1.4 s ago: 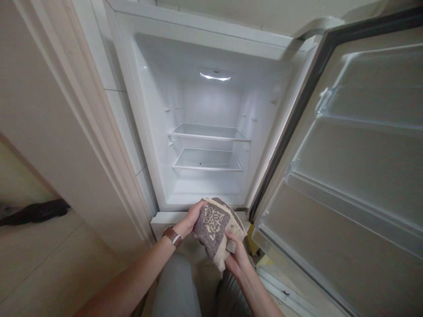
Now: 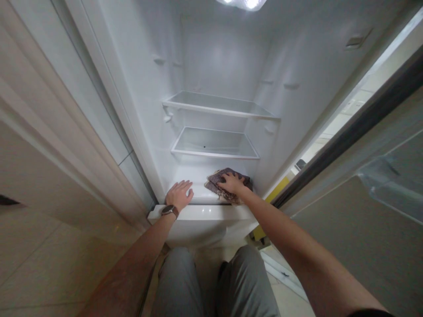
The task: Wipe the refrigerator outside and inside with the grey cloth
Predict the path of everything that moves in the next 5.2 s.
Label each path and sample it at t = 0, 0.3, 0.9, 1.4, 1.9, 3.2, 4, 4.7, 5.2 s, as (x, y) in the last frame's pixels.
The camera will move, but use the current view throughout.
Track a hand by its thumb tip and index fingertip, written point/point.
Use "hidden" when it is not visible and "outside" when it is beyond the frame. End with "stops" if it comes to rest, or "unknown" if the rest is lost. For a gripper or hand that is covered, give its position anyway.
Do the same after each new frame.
grey patterned cloth: (228, 184) (228, 184) (235, 187) (233, 188) (234, 186) (231, 158) (234, 171) (230, 187) (229, 186)
right hand: (218, 185)/(221, 177) (228, 194)/(223, 187) (249, 195)/(245, 188) (231, 179)/(228, 178) (226, 204)/(225, 183) (224, 161)/(228, 155) (223, 178)/(229, 169) (220, 196)/(225, 183) unknown

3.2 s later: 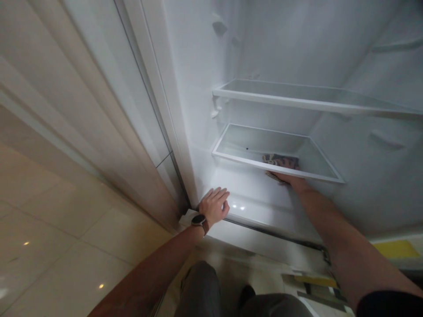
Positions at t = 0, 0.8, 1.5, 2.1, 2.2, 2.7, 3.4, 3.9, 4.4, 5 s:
grey patterned cloth: (281, 166) (285, 188) (279, 210) (278, 209) (278, 208) (276, 205) (274, 199) (274, 197) stops
right hand: (270, 169)/(276, 161) (269, 193)/(277, 182) (264, 219)/(270, 201) unknown

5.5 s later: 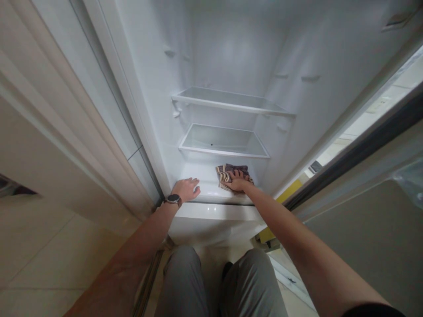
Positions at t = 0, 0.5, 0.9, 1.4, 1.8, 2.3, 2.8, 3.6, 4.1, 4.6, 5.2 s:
grey patterned cloth: (234, 177) (230, 184) (229, 183) (229, 181) (228, 179) (229, 180) (228, 178) (222, 155) (221, 162) (220, 171) (219, 179)
right hand: (221, 181)/(227, 172) (218, 191)/(224, 179) (217, 189)/(223, 177) (216, 185)/(222, 175) (216, 184)/(222, 174) (218, 184)/(218, 176) (217, 183)/(218, 173) (215, 157)/(217, 151) unknown

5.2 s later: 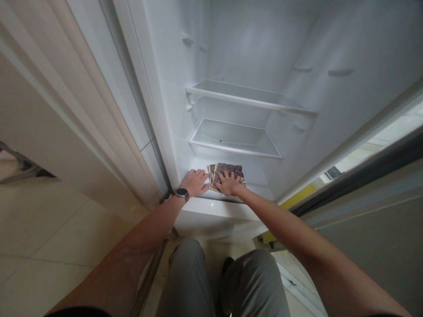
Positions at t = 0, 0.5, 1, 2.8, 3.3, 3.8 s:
grey patterned cloth: (227, 176) (221, 164) (216, 154) (213, 173) (208, 162) (210, 150)
left hand: (208, 183)/(207, 178) (206, 184)/(206, 183) (205, 186)/(203, 188) (202, 192)/(199, 174) (203, 192)/(195, 173) (205, 195)/(203, 182)

